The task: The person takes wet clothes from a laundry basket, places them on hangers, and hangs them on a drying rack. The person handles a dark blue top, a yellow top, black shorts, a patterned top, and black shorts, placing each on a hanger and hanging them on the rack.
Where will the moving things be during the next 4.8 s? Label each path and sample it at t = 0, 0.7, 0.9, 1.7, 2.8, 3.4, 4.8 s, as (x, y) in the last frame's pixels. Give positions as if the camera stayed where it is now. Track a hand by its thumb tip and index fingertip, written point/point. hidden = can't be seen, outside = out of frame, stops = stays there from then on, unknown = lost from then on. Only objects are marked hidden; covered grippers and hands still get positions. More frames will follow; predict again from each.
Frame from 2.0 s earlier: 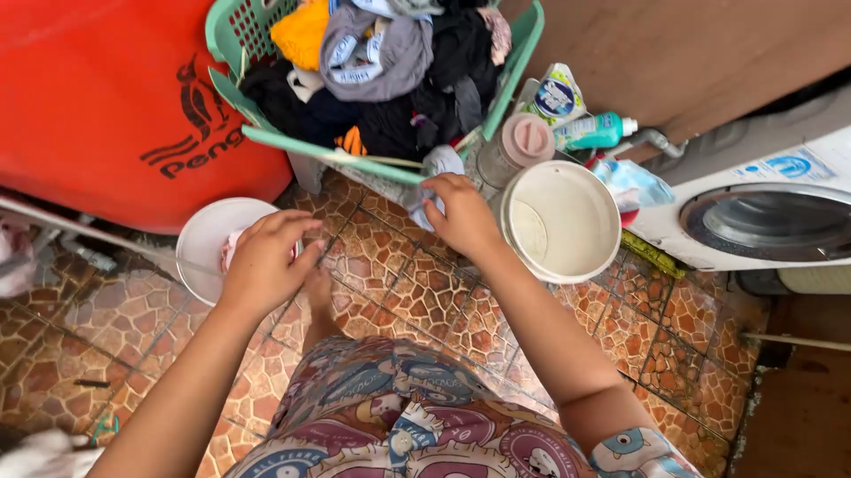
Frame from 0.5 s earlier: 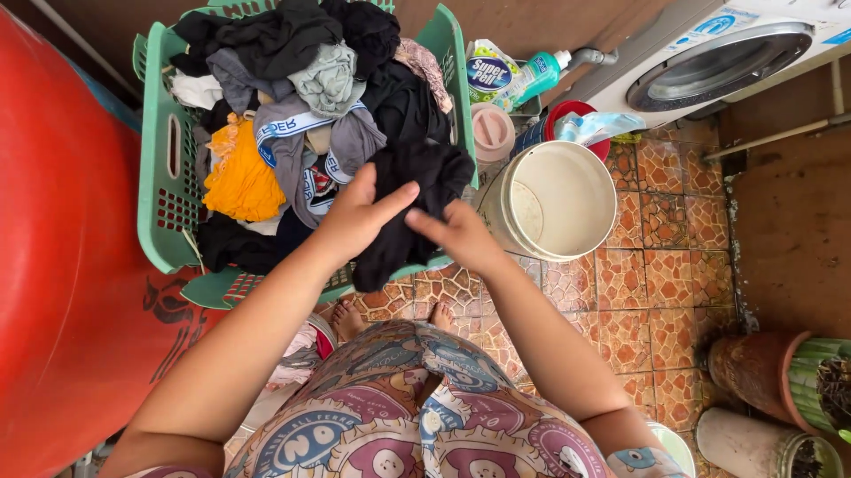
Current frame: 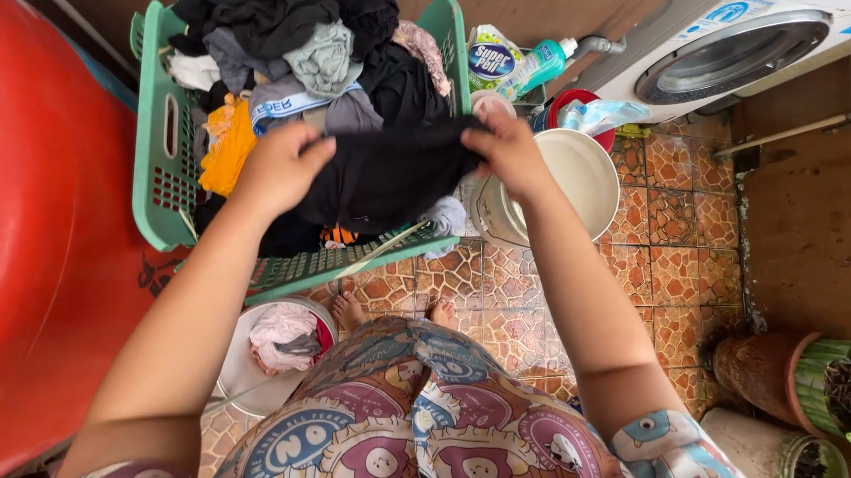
black shorts: (388, 173) (390, 105) stops
dark blue T-shirt: (293, 239) (351, 215) (350, 215) (395, 196) outside (535, 463) (570, 470)
left hand: (334, 146)/(325, 149) (355, 229)/(347, 238) (362, 226)/(341, 245) (394, 166)/(406, 158) (553, 359)/(569, 323) (555, 404)/(545, 403) (510, 362)/(498, 365)
right hand: (464, 134)/(464, 128) (387, 238)/(384, 213) (363, 257)/(365, 208) (430, 208)/(438, 141) (702, 365)/(698, 398) (527, 382)/(535, 362) (556, 415)/(562, 374)

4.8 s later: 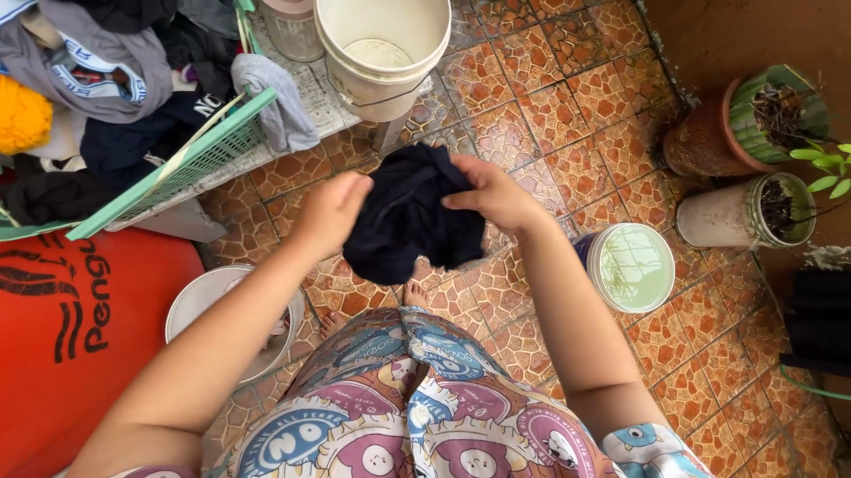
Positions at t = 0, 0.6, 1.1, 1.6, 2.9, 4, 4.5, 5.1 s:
dark blue T-shirt: (415, 215) (366, 205) (460, 191) (433, 229) (464, 193) (297, 343) outside outside
left hand: (370, 179)/(370, 194) (429, 183)/(429, 160) (386, 232)/(408, 225) (452, 175)/(466, 168) (374, 201)/(365, 194) (218, 390)/(207, 408) outside outside
right hand: (437, 206)/(427, 167) (420, 204)/(425, 185) (500, 142)/(500, 121) (441, 231)/(452, 211) (566, 144)/(564, 131) (342, 277)/(336, 262) outside outside

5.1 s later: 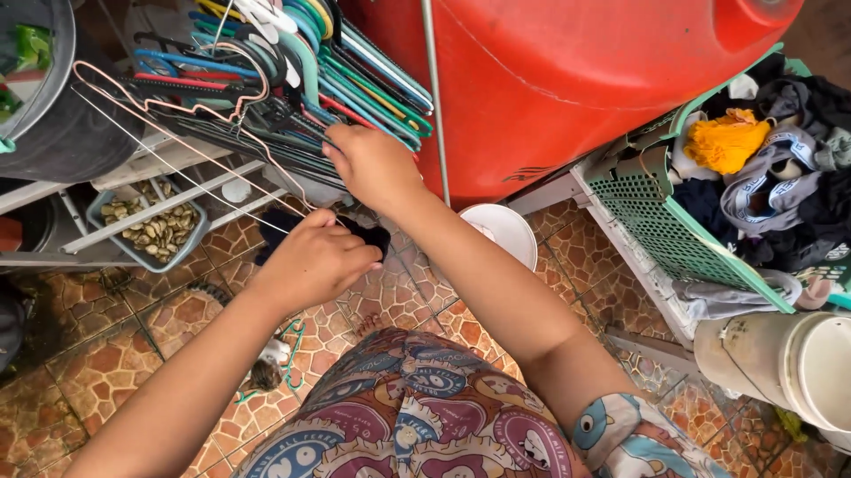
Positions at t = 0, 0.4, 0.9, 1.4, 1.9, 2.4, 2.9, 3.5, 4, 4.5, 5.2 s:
dark blue T-shirt: (326, 236) (411, 272) (577, 346) (722, 444) (761, 417) (798, 373) (798, 371) (726, 385) (740, 473) outside outside
black plastic hanger with heart cutout: (273, 133) (457, 164) (722, 331) (811, 438) (837, 429) outside outside (795, 437) outside outside outside
left hand: (381, 263)/(370, 261) (429, 274)/(422, 270) (591, 366)/(579, 355) (743, 436)/(734, 423) (777, 409)/(768, 402) (834, 372)/(827, 366) (819, 335)/(821, 335) (740, 318)/(742, 314) (781, 467)/(810, 477) outside outside
right hand: (329, 154)/(328, 141) (486, 196)/(475, 180) (727, 342)/(701, 342) (807, 447)/(777, 427) (807, 429)/(794, 415) (823, 397)/(810, 385) outside (752, 443)/(741, 452) outside outside outside

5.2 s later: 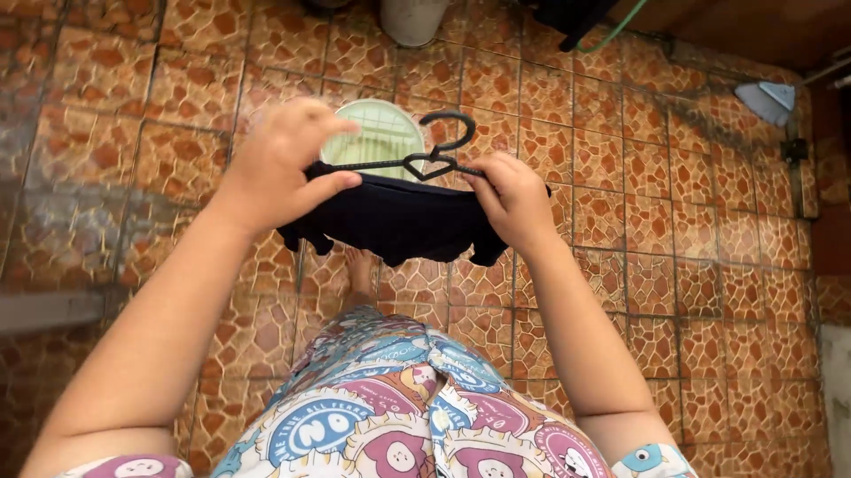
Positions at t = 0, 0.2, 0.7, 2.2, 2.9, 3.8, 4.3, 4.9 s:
dark blue T-shirt: (406, 219) (414, 176) (457, 111) outside outside outside outside outside
black plastic hanger with heart cutout: (428, 165) (503, 80) (650, 10) outside outside outside outside outside
left hand: (358, 179)/(356, 126) (335, 142)/(333, 126) outside outside outside outside outside outside
right hand: (465, 177)/(463, 168) (533, 105)/(529, 103) (656, 41)/(649, 41) outside outside outside outside outside

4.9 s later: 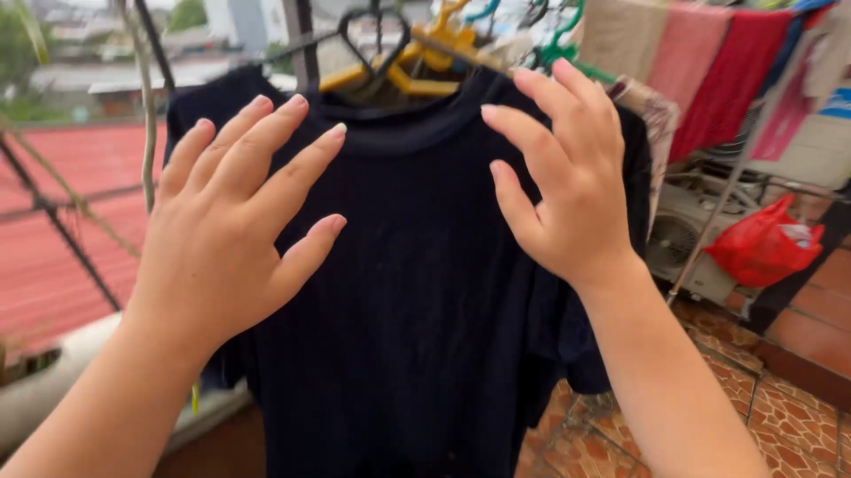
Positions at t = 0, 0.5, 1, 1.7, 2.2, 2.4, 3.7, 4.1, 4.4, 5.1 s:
left hand: (332, 217)/(335, 138) outside unknown
right hand: (500, 157)/(492, 117) outside unknown

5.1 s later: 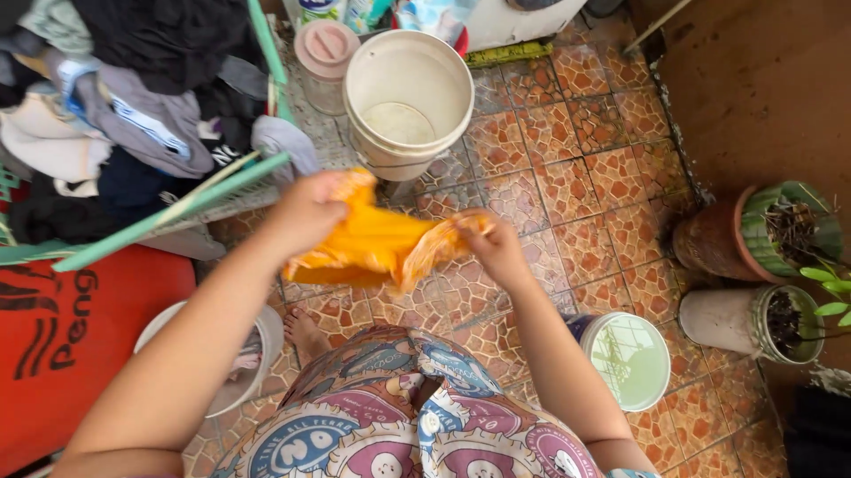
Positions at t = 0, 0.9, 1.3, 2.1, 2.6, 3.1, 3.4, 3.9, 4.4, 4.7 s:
yellow top: (372, 242) (476, 275) (498, 336) (438, 333) (427, 329) (325, 416) outside outside outside outside
left hand: (343, 213)/(357, 183) (386, 237)/(375, 243) (481, 320)/(488, 297) (391, 295)/(402, 282) (354, 307)/(357, 298) (218, 446)/(218, 434) outside outside outside outside
right hand: (453, 227)/(453, 216) (599, 274)/(592, 258) (526, 310)/(506, 300) (569, 328)/(546, 313) (514, 315)/(492, 311) (404, 345)/(387, 353) (277, 467)/(265, 477) outside outside outside

